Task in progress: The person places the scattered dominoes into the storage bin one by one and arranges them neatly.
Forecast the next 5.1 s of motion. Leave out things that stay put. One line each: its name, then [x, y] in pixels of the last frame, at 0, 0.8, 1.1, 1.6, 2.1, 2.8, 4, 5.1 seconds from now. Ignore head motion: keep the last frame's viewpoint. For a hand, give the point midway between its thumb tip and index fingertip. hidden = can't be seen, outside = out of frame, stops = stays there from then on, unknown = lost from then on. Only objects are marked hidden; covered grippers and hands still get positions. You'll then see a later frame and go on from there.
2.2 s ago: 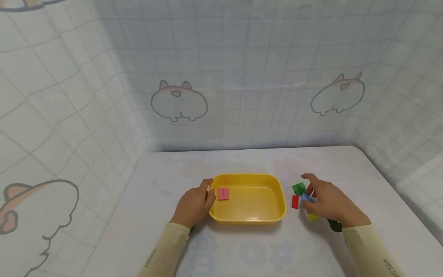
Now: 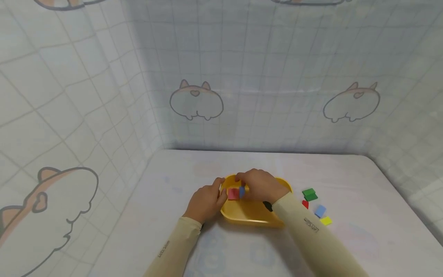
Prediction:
right hand: [234, 190] [233, 190] [233, 190] [233, 190] [233, 189] [247, 183] [307, 196] [312, 206]

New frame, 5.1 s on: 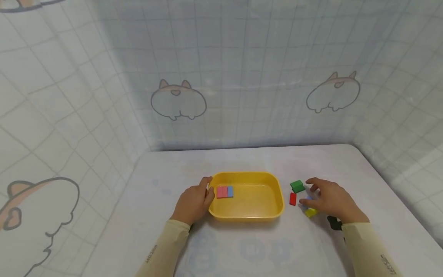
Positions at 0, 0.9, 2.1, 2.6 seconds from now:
light blue domino: [309, 201] [308, 202] [303, 196] [304, 187]

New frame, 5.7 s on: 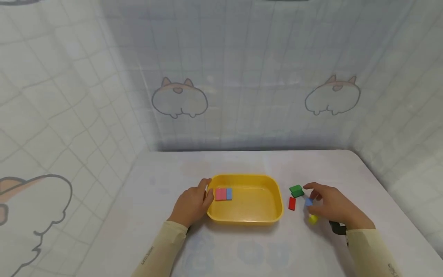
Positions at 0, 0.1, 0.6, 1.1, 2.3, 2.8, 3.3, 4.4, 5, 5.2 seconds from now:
light blue domino: [309, 202] [308, 201] [297, 195] [278, 184] [233, 183] stops
right hand: [301, 201] [300, 200] [289, 193] [270, 182] [225, 183] stops

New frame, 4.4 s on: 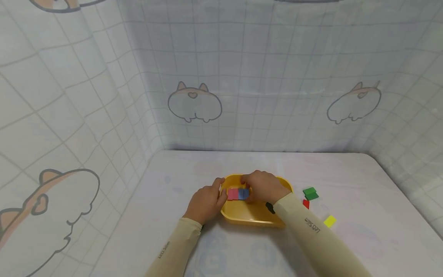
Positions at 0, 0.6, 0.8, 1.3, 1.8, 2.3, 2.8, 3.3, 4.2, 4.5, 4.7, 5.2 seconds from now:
right hand: [237, 194] [238, 194] [237, 193] [247, 187] [281, 180] [299, 191] [303, 198] [308, 197] stops

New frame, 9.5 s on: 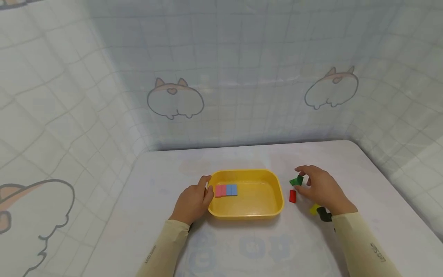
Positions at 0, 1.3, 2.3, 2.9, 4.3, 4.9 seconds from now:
green domino: [300, 180] [250, 170] [239, 184] [239, 186] stops
right hand: [291, 181] [242, 171] [228, 187] [228, 188] [233, 184] [261, 174]

